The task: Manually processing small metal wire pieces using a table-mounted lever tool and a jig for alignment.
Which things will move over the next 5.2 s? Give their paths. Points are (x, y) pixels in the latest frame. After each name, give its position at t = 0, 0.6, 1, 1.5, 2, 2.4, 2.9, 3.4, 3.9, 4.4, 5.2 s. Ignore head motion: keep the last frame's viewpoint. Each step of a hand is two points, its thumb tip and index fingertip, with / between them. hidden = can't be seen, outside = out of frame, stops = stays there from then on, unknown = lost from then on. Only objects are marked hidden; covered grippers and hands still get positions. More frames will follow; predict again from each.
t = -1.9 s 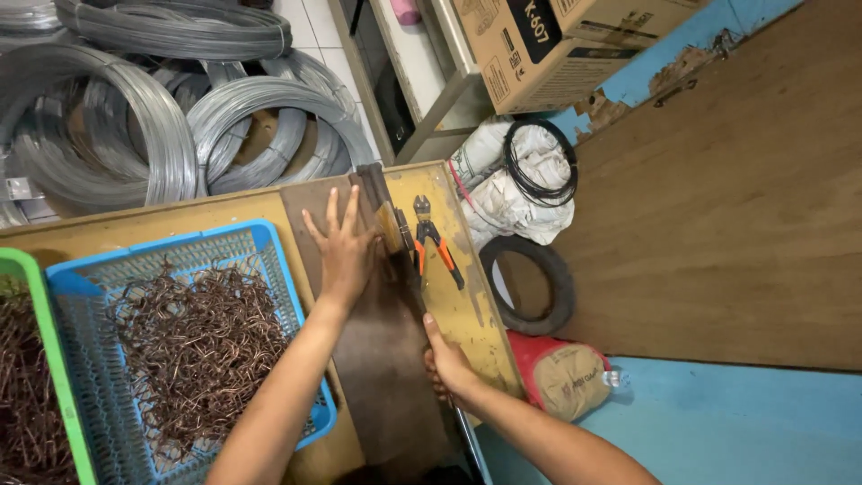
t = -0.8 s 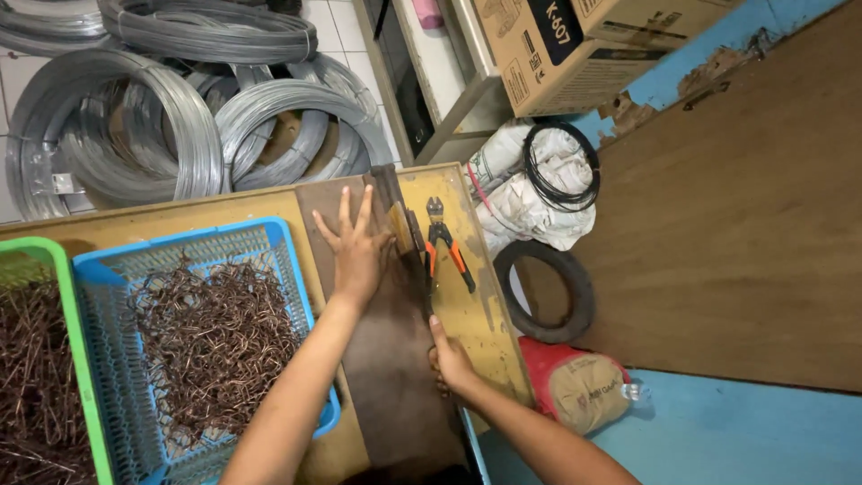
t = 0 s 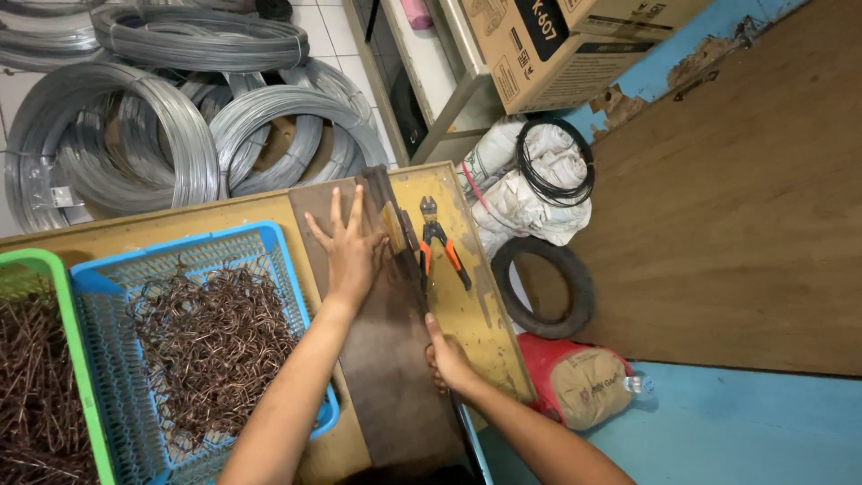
long metal lever with chrome handle: (432, 334) (432, 337) (434, 340) (447, 323) (450, 320) (449, 319) (445, 329) (429, 335) (424, 354) (404, 376) (404, 376)
short copper-colored wire piece: hidden hidden hidden (388, 243) (394, 252) (394, 253) (390, 278) (386, 297) (388, 319) (254, 328) hidden
left hand: (389, 241)/(386, 236) (389, 240)/(387, 237) (387, 243)/(385, 239) (385, 244)/(384, 237) (388, 255)/(389, 247) (389, 260)/(389, 253) (385, 285)/(379, 284) (379, 305)/(374, 304) (381, 324)/(376, 318) (246, 340)/(242, 336) (101, 460)/(72, 448)
right hand: (430, 317)/(435, 367) (429, 317)/(426, 359) (425, 342)/(444, 342) (435, 325)/(459, 328) (440, 320)/(461, 323) (440, 323)/(462, 326) (433, 334)/(454, 332) (426, 333)/(441, 336) (400, 327)/(407, 295) (267, 311)/(269, 297) (146, 383)/(123, 376)

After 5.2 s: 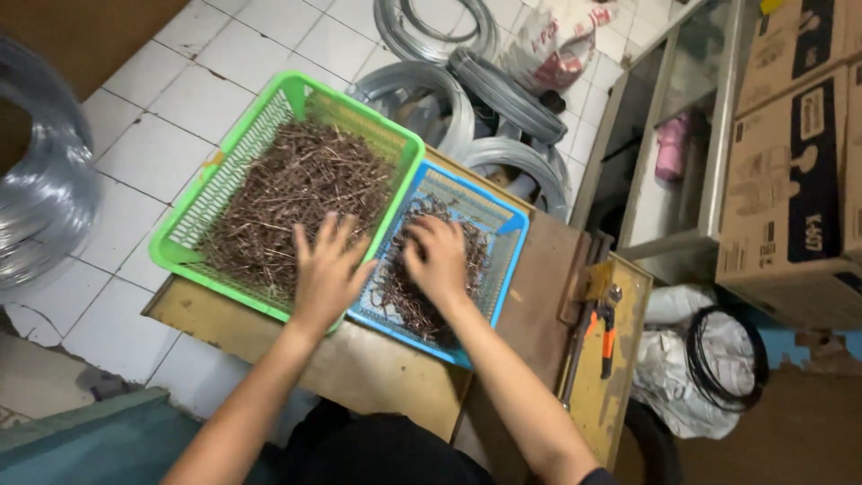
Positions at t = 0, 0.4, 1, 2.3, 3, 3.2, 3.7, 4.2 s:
long metal lever with chrome handle: (572, 369) (572, 369) (572, 369) (572, 369) (614, 370) (662, 361) (667, 357) (631, 361)
short copper-colored wire piece: hidden hidden hidden (544, 290) (560, 280) (559, 283) (578, 288) (581, 286)
left hand: (378, 259)/(369, 241) (324, 252)/(299, 214) (322, 249)/(297, 216) (536, 288)/(539, 285) (553, 277)/(554, 277) (552, 278)/(553, 279) (569, 286)/(571, 284) (579, 282)/(580, 280)
right hand: (407, 244)/(405, 229) (332, 225)/(321, 212) (339, 202)/(339, 195) (559, 293)/(552, 292) (569, 388)/(563, 395) (610, 390)/(602, 391) (611, 390)/(603, 393) (580, 390)/(568, 398)

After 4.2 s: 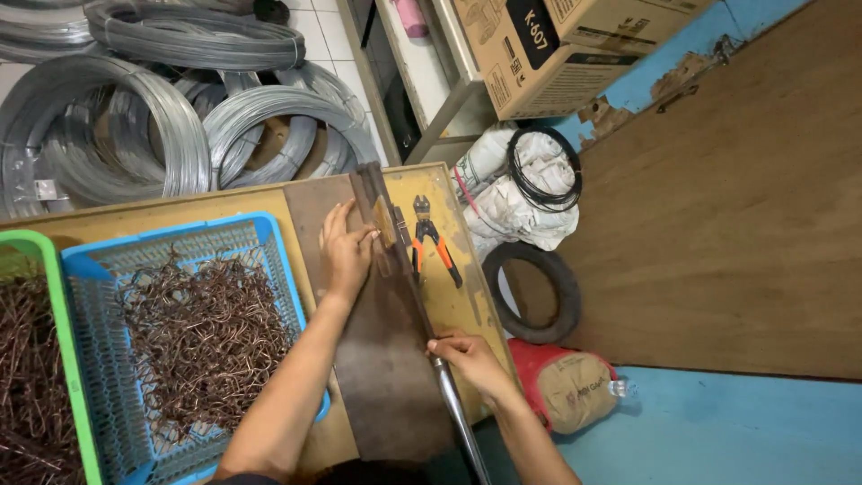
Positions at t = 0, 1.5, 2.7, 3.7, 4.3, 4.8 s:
right hand: (430, 343)/(427, 355) (424, 307)/(428, 361) (422, 312)/(421, 361) (423, 313)/(423, 362) (422, 312)/(421, 358) (418, 332)/(430, 349)

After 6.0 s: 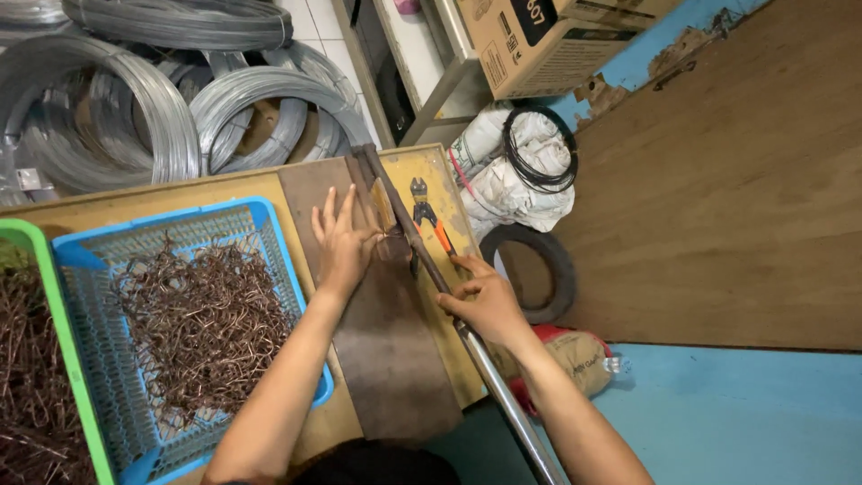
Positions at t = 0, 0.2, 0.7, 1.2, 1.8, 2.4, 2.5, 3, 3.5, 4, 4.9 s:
long metal lever with chrome handle: (444, 290) (441, 296) (424, 311) (415, 312) (415, 312) (415, 312) (415, 312) (415, 312) (415, 312) (415, 312) (426, 314)
short copper-colored wire piece: (391, 233) (389, 250) (335, 267) (287, 381) hidden hidden hidden hidden hidden hidden hidden
short copper-colored wire piece: hidden hidden hidden hidden hidden hidden hidden hidden (13, 447) (113, 373) (354, 232)
left hand: (384, 239)/(382, 235) (386, 257)/(380, 253) (325, 279)/(322, 274) (278, 393)/(275, 385) (237, 384)/(228, 382) outside outside outside outside/(5, 478) (79, 415)/(78, 400) (342, 239)/(342, 235)
right hand: (435, 301)/(449, 307) (431, 306)/(447, 314) (418, 315)/(430, 314) (313, 379)/(305, 352) (250, 362)/(268, 352) outside outside outside outside/(16, 405) (140, 344)/(153, 337) (416, 323)/(430, 330)

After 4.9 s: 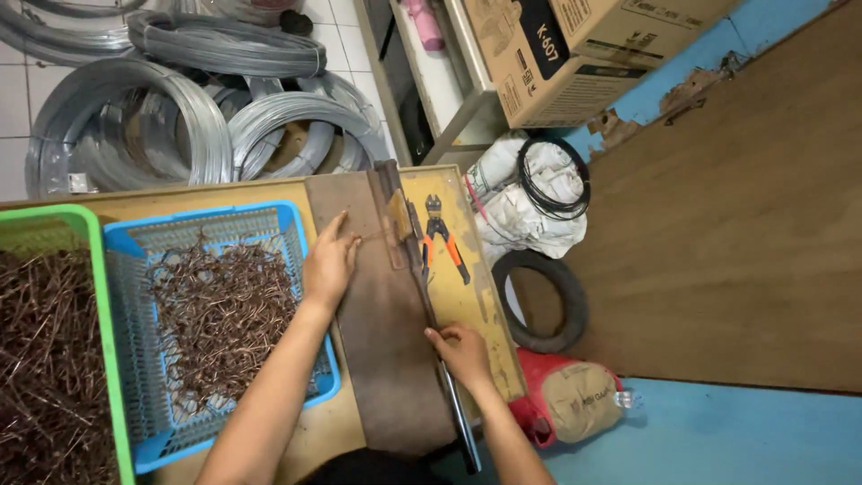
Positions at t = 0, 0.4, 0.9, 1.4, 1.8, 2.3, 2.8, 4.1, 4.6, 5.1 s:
long metal lever with chrome handle: (432, 322) (437, 316) (452, 309) (451, 312) (443, 312) (436, 320) (433, 312) (431, 308) (431, 314) (430, 318)
short copper-colored wire piece: (369, 237) (372, 235) (374, 230) (388, 229) (396, 228) (396, 229) hidden hidden hidden hidden
left hand: (358, 243)/(358, 240) (358, 238)/(361, 238) (358, 242)/(357, 239) (376, 235)/(376, 232) (387, 230)/(387, 227) (390, 228)/(389, 222) (392, 229)/(392, 226) (388, 228)/(396, 226) (393, 226)/(401, 211) (396, 225)/(394, 216)
right hand: (422, 330)/(436, 339) (434, 329)/(436, 335) (449, 314)/(455, 330) (446, 317)/(452, 333) (440, 324)/(447, 337) (438, 331)/(428, 346) (443, 299)/(419, 358) (435, 304)/(436, 348) (433, 303)/(433, 350) (430, 307)/(431, 355)

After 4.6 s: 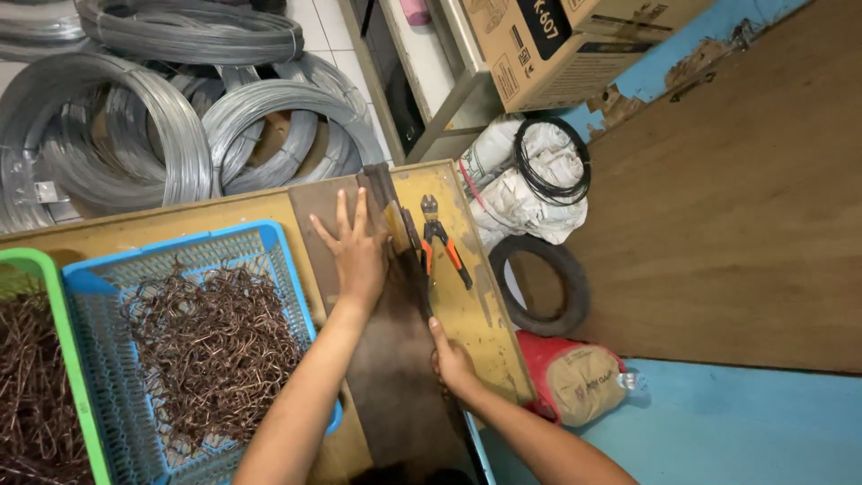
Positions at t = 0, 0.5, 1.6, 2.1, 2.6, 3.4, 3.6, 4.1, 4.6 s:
long metal lever with chrome handle: (434, 331) (433, 333) (461, 313) (459, 321) (450, 340) (427, 341) stops
short copper-colored wire piece: hidden hidden (398, 252) (395, 253) (390, 295) (304, 410) hidden hidden hidden
left hand: (388, 238)/(395, 222) (391, 238)/(387, 229) (389, 256)/(387, 250) (391, 259)/(389, 255) (380, 305)/(378, 299) (295, 426)/(294, 419) (254, 416)/(255, 410) outside outside
right hand: (435, 320)/(437, 369) (432, 322)/(435, 371) (452, 319)/(468, 328) (452, 328)/(467, 334) (440, 341)/(456, 345) (318, 405)/(309, 384) (282, 398)/(276, 386) (133, 456)/(123, 453) outside

